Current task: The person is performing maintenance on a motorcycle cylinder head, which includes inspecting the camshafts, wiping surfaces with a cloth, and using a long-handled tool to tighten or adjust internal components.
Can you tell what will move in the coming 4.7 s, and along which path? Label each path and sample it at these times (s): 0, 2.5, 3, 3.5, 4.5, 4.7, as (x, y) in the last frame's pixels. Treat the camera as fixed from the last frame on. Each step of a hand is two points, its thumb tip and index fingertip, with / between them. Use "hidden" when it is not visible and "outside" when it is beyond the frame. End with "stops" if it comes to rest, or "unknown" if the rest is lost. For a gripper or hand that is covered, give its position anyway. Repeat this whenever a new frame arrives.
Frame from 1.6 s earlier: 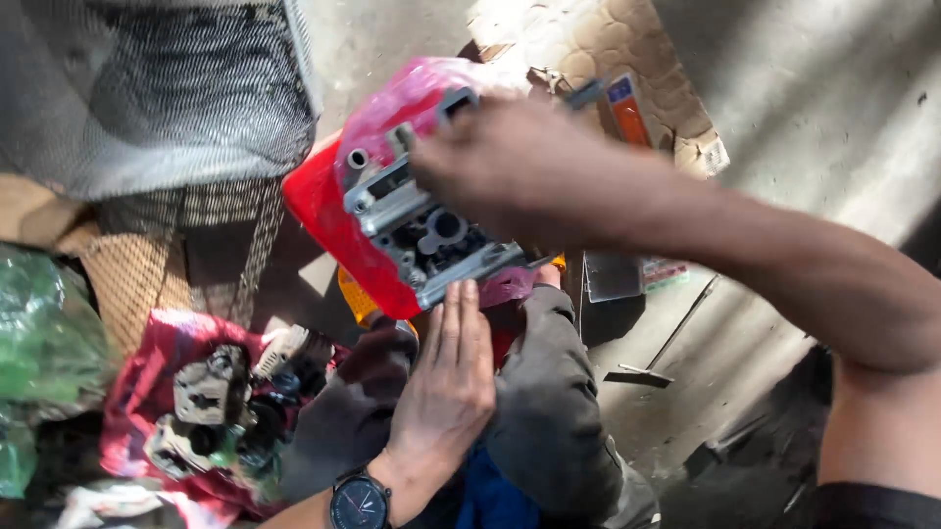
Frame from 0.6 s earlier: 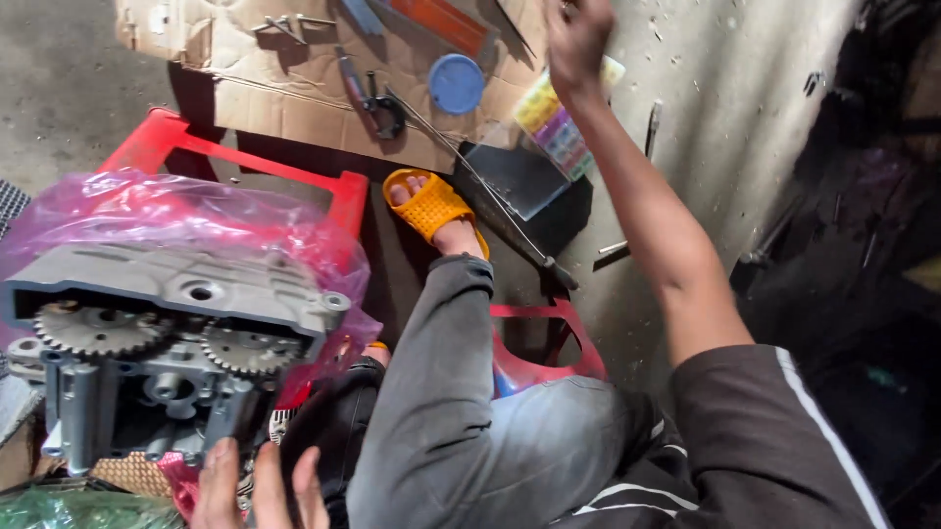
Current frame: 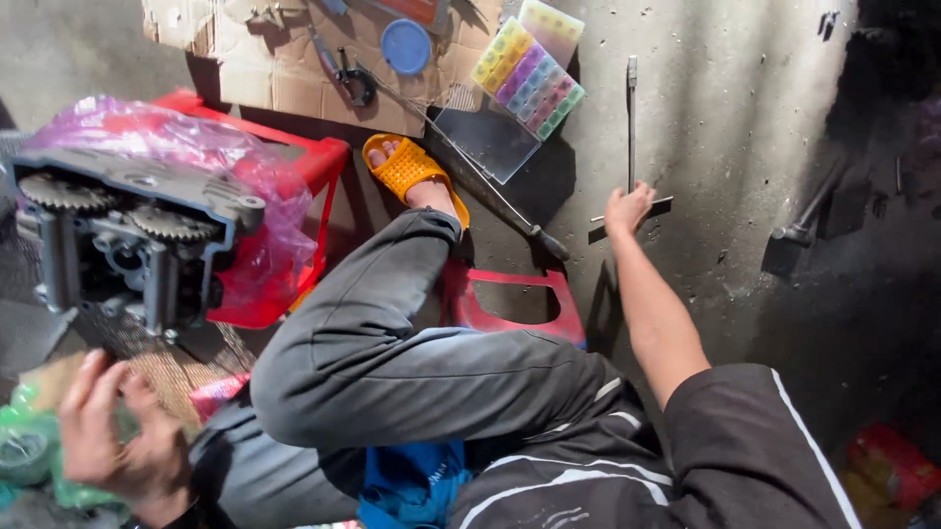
long T-handle socket wrench: (631, 147) (108, 208) (107, 171) outside outside outside
left hand: (136, 372)/(126, 364) (47, 305)/(5, 300) (14, 341)/(2, 368) outside outside outside

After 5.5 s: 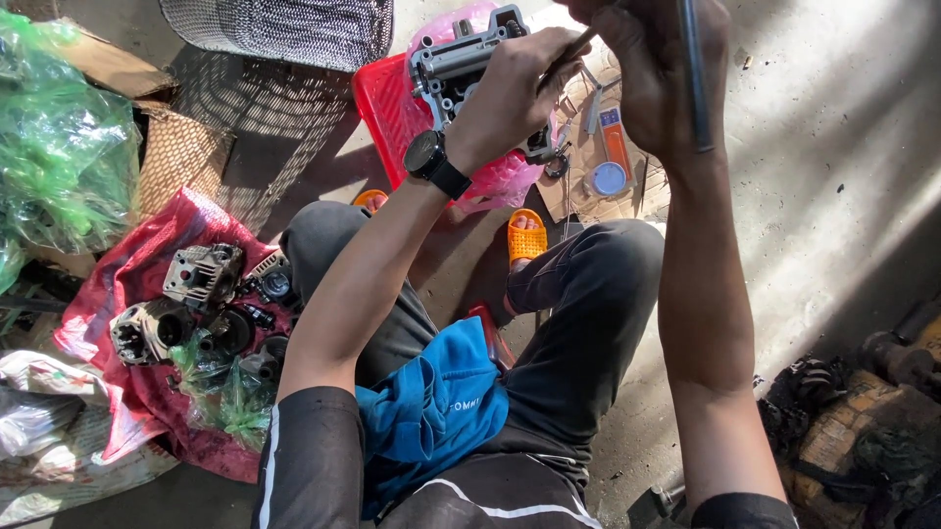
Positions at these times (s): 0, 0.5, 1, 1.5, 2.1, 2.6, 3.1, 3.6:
long T-handle socket wrench: (581, 44) (422, 2) outside (293, 92) (449, 81) (459, 109) (455, 107) (462, 126)
left hand: (581, 69)/(589, 50) outside outside (444, 16)/(429, 58) (471, 135)/(475, 121) (468, 153)/(466, 116) (485, 157)/(463, 117) (463, 150)/(470, 128)

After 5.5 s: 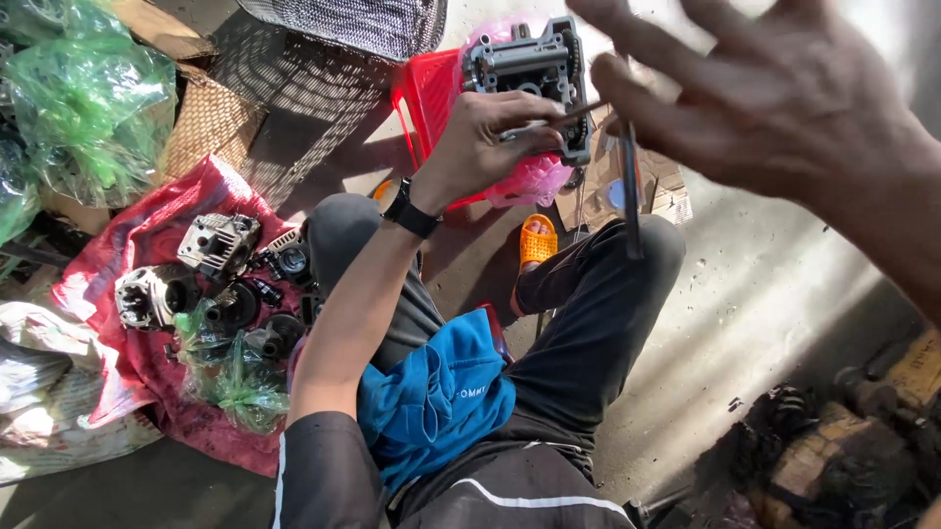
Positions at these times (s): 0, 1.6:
long T-handle socket wrench: (585, 110) (620, 135)
left hand: (551, 126)/(560, 104) (526, 71)/(509, 62)
right hand: (625, 58)/(632, 81) (711, 140)/(660, 122)

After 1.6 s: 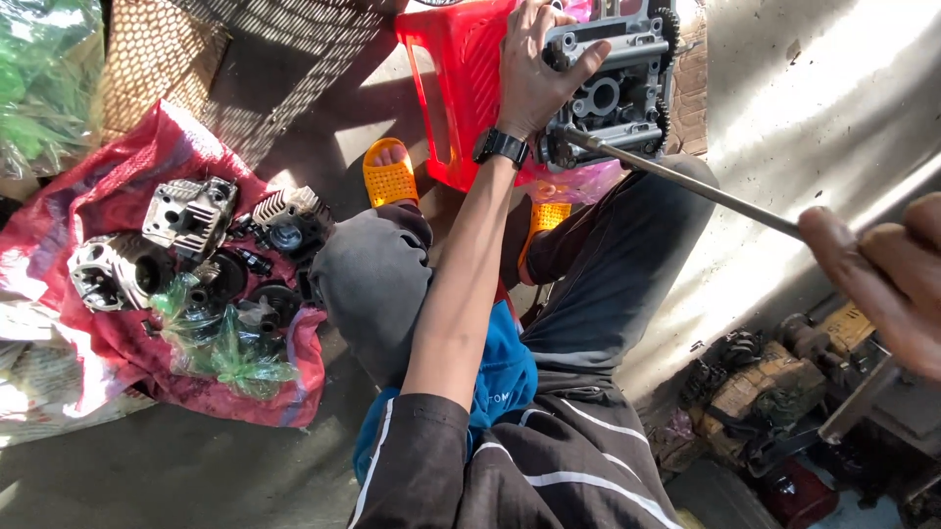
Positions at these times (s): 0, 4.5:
long T-handle socket wrench: (735, 203) (765, 179)
left hand: (602, 55)/(574, 28) (578, 53)/(547, 11)
right hand: (850, 241)/(800, 214) (824, 203)/(823, 206)

